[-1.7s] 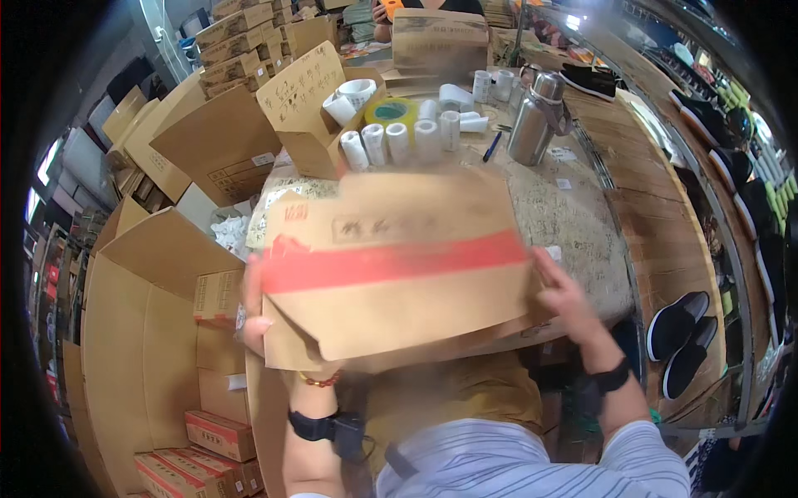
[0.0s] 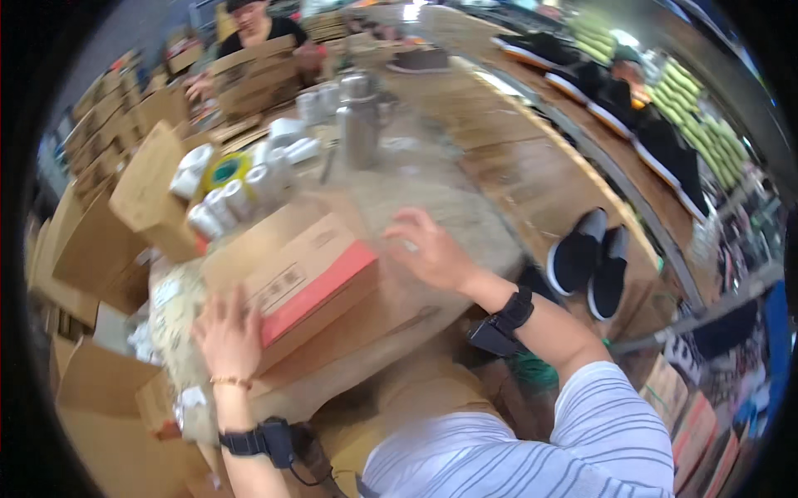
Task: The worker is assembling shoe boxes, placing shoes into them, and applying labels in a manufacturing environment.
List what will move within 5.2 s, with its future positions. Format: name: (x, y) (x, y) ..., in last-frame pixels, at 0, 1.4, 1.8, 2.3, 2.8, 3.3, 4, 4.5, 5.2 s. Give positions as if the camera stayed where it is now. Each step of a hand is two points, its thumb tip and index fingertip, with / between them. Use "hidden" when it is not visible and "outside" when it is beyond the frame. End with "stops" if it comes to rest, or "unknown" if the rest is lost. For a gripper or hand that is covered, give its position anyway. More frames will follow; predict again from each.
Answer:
red-striped cardboard shoe box: (302, 284) (262, 307) (262, 307) (277, 281) (281, 298) (278, 297) (159, 454) outside outside
black slip-on shoe with black sole: (576, 251) (374, 268) (294, 311) (276, 274) hidden hidden hidden hidden hidden
black slip-on shoe with black sole: (608, 274) (468, 240) (290, 251) (297, 305) hidden hidden hidden hidden hidden
left hand: (253, 316)/(234, 285) (369, 316)/(344, 278) (281, 334)/(287, 315) (255, 311)/(193, 278) (256, 345)/(238, 288) (288, 336)/(258, 288) outside outside (178, 487)/(172, 491)
right hand: (392, 258)/(392, 236) (465, 263)/(450, 267) (333, 236)/(324, 225) (341, 229)/(343, 203) (357, 281)/(303, 243) (335, 278)/(310, 236) (303, 270)/(290, 257) (294, 313)/(283, 300) (301, 312)/(291, 295)

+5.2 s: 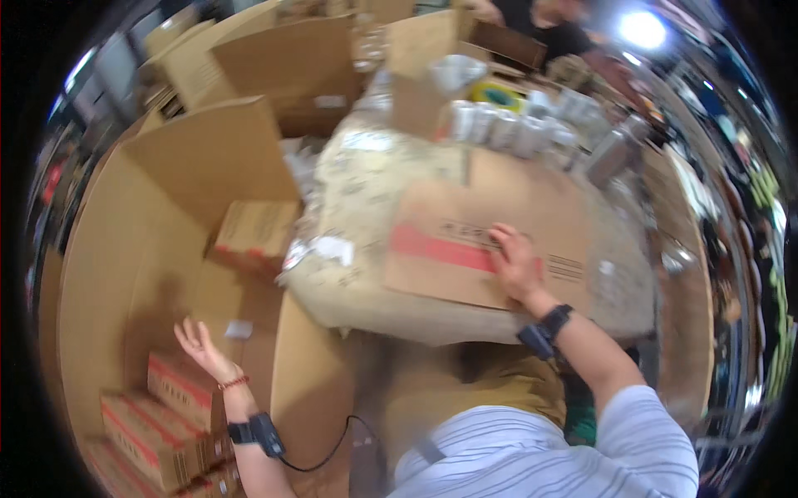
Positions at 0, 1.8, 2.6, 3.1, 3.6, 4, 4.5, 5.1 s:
stack of flat landscape-print boxes: hidden (521, 422) (521, 422) (521, 422) (524, 416) (547, 407) (531, 412) (529, 416)
left hand: (196, 324)/(179, 320) (480, 304)/(483, 306) (480, 307)/(484, 309) (482, 311)/(489, 313) stops
right hand: (493, 253)/(493, 233) (510, 461)/(521, 452) (510, 446)/(535, 436) (515, 444)/(533, 441) (527, 431)/(526, 435) (548, 419)/(547, 422) (540, 425)/(538, 426) (529, 427)/(531, 424)

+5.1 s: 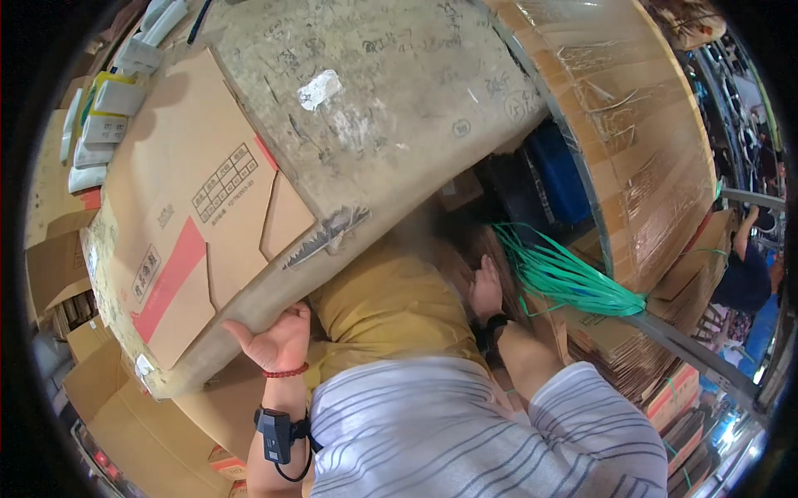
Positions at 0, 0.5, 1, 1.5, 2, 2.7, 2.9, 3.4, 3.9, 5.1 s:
stack of flat landscape-print boxes: (471, 264) (473, 253) (484, 251) (655, 281) (239, 136) (175, 217) (173, 221) (187, 286) stops
landscape-print cardboard shoe box: hidden hidden hidden (651, 317) (209, 161) (158, 227) (154, 230) (86, 331) (100, 228) (86, 246)
left hand: (221, 320)/(246, 286) (221, 321)/(249, 286) (229, 307)/(257, 276) (244, 291)/(274, 265) (267, 330)/(294, 311) (163, 340)/(152, 334) (160, 351)/(147, 342) (105, 432)/(88, 427) (63, 265)/(65, 244) unknown
right hand: (477, 279)/(479, 273) (474, 284)/(482, 278) (501, 287)/(509, 281) unknown

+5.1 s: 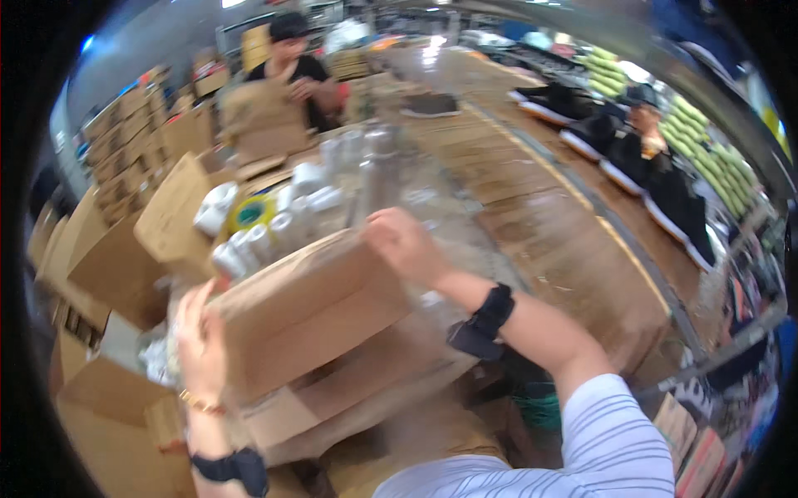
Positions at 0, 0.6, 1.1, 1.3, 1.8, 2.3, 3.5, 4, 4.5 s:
landscape-print cardboard shoe box: (305, 311) (326, 306) (317, 312) (295, 309) (283, 331) (283, 331) (311, 332) (312, 337) (305, 351)
black shoe with orange sole: (591, 137) (592, 133) (543, 126) (467, 230) (327, 258) (308, 348) hidden hidden hidden
black shoe with orange sole: (626, 162) (616, 140) (563, 128) (540, 201) (424, 284) (323, 264) hidden hidden hidden
left hand: (220, 317)/(216, 290) (284, 342)/(267, 308) (270, 339)/(263, 311) (285, 360)/(285, 340) (308, 324)/(286, 287) (306, 374)/(309, 349) (292, 392)/(272, 328) (303, 401)/(275, 331) (244, 368)/(227, 347)
right hand: (362, 237)/(364, 229) (584, 123)/(610, 114) (574, 118)/(565, 125) (537, 194)/(518, 189) (432, 286)/(407, 284) (347, 274)/(339, 269) (392, 325)/(337, 282) (369, 342)/(331, 295) (358, 279)/(358, 270)

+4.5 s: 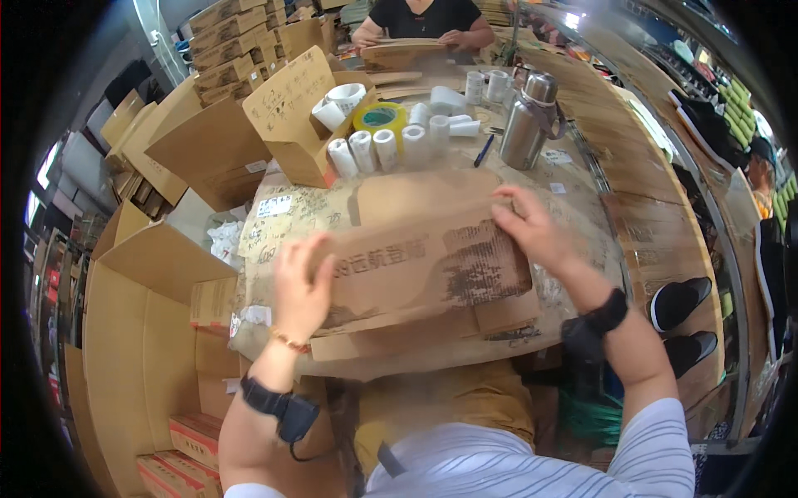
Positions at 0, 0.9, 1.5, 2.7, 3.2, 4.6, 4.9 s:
landscape-print cardboard shoe box: (418, 268) (429, 272) (429, 270) (342, 300) (161, 365) (212, 393) (212, 393)
landscape-print cardboard shoe box: (430, 330) (430, 330) (430, 330) (430, 330) (430, 330) (430, 330) (402, 275)
left hand: (340, 266)/(329, 238) (401, 330)/(415, 257) (409, 331)/(427, 266) (284, 380)/(318, 354) (180, 416)/(184, 393) (314, 337)/(290, 308) (348, 352)/(323, 318)
right hand: (499, 214)/(497, 206) (439, 233)/(439, 224) (443, 236)/(429, 230) (423, 297)/(395, 346) (303, 322)/(266, 318) (306, 294)/(299, 270) (488, 290)/(495, 268)

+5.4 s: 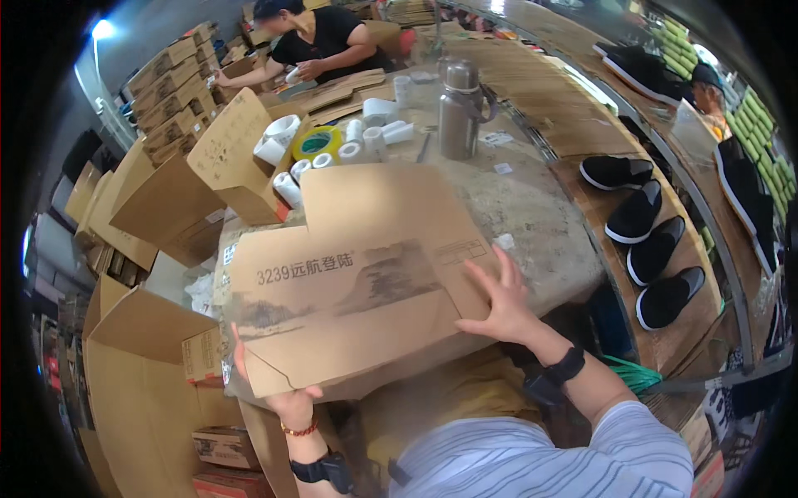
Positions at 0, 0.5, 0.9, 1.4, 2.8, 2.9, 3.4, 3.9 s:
landscape-print cardboard shoe box: (362, 286) (324, 255) (332, 240) (357, 252) (375, 247) (368, 241) (331, 260) (331, 260)
black shoe with orange sole: (741, 193) (741, 193) (741, 193) (741, 193) (668, 96) (657, 92) (443, 245) (372, 249)
black shoe with orange sole: (757, 212) (757, 212) (757, 212) (757, 212) (685, 102) (674, 97) (539, 246) (498, 250)
left hand: (316, 381)/(241, 337) (236, 242)/(257, 233) (306, 262)/(260, 233) (305, 267)/(283, 231) (321, 280)/(325, 245) (320, 285)/(327, 248) (415, 287)/(401, 249) (336, 283)/(333, 251)
right hand: (465, 324)/(476, 260) (406, 244)/(388, 185) (376, 206)/(372, 196) (405, 211)/(402, 167) (685, 91)/(685, 86) (672, 87)/(667, 79) (522, 215)/(490, 203) (487, 217)/(463, 217)

